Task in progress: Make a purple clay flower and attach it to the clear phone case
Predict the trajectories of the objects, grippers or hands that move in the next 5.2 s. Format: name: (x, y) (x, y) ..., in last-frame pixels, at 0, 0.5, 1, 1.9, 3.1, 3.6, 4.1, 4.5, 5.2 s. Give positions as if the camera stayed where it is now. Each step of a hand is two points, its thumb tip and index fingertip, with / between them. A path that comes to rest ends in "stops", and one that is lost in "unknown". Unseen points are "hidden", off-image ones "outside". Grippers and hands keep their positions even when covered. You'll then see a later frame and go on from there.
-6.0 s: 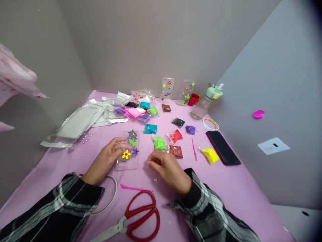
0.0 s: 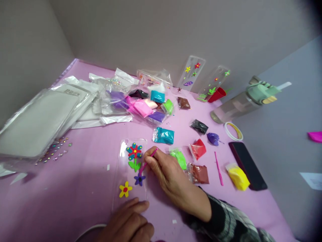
pink sculpting tool with flared tip: (148, 160) (158, 154) (172, 171) (177, 184) (179, 177) (174, 168) (150, 166) (147, 165) (145, 164)
right hand: (148, 157)/(145, 167) (160, 147)/(158, 158) (175, 162)/(172, 174) (179, 173)/(176, 185) (182, 171)/(173, 179) (177, 165)/(170, 175) (149, 160)/(148, 173) (146, 161)/(145, 173) (142, 160)/(143, 169)

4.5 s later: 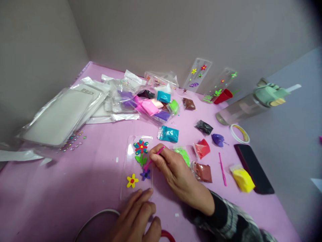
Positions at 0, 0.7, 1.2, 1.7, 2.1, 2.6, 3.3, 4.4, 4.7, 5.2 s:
pink sculpting tool with flared tip: (153, 158) (151, 158) (153, 155) (153, 156) (159, 168) (165, 169) (165, 165) (172, 170) (173, 171) (160, 174)
left hand: (150, 220)/(158, 224) (150, 219)/(157, 226) (149, 221)/(156, 226) (150, 220)/(157, 227) (150, 219)/(155, 227) (152, 220)/(155, 226) (150, 219)/(155, 226) (156, 223)/(154, 225) (160, 227)/(155, 226) (158, 225)/(155, 226)
right hand: (153, 154)/(152, 165) (149, 153)/(149, 163) (153, 148)/(154, 160) (152, 152)/(150, 163) (155, 170)/(151, 170) (162, 171)/(158, 171) (169, 161)/(160, 164) (171, 172)/(165, 172) (174, 171)/(167, 177) (164, 173)/(158, 183)

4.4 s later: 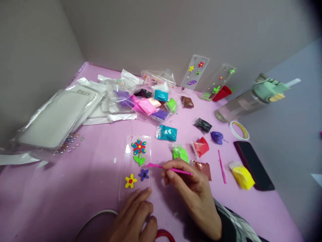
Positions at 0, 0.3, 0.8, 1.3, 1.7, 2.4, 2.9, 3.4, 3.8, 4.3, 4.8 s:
pink sculpting tool with flared tip: (170, 169) (170, 171) (158, 173) (156, 173) (153, 171) (168, 166) (155, 170) (154, 171) (154, 171) (153, 173) (156, 168)
right hand: (168, 171)/(163, 171) (171, 170)/(164, 176) (161, 172)/(155, 183) (159, 172)/(153, 183) (155, 169)/(150, 178) (169, 166)/(163, 173) (157, 168)/(151, 175) (156, 169)/(151, 176) (156, 171)/(150, 177) (154, 174)/(148, 179) (160, 166)/(153, 173)

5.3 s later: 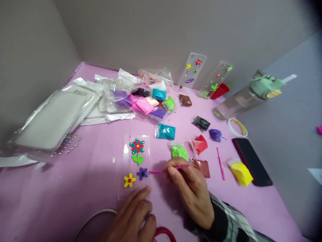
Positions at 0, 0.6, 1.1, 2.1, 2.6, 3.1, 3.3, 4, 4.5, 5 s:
pink sculpting tool with flared tip: (169, 169) (165, 180) (163, 180) (163, 182) (165, 182) (162, 185) (173, 178) (164, 181) (183, 188) (171, 180)
left hand: (155, 224)/(152, 223) (157, 225)/(153, 223) (158, 226)/(153, 222) (156, 223)/(153, 223) (154, 222)/(152, 224) (157, 226)/(153, 223) (157, 225)/(152, 225) (149, 223)/(151, 225) (118, 204)/(126, 186) (121, 186)/(122, 160)
right hand: (170, 168)/(165, 174) (166, 181)/(159, 184) (164, 181)/(157, 185) (163, 185)/(157, 187) (166, 184)/(159, 186) (161, 188)/(154, 186) (173, 179)/(165, 183) (165, 185)/(158, 186) (184, 171)/(179, 191) (169, 165)/(157, 164)

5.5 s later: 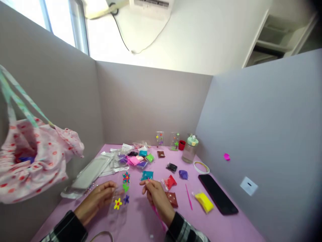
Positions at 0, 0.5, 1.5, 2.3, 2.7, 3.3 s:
clear phone case with clay flowers: (121, 196) (136, 158) (141, 150) (130, 142) (129, 142) (127, 141)
purple clay flower: (126, 200) (143, 166) (144, 160) (139, 149) stops
pink sculpting tool with flared tip: (149, 184) (161, 154) (162, 154) (154, 156) stops
left hand: (117, 185)/(117, 187) (122, 154)/(125, 155) (123, 158)/(128, 156) (116, 155)/(121, 152) stops
right hand: (145, 178)/(141, 185) (150, 153)/(147, 160) (153, 150)/(147, 155) (141, 157)/(139, 159) (142, 156)/(139, 158) (144, 156)/(142, 159)

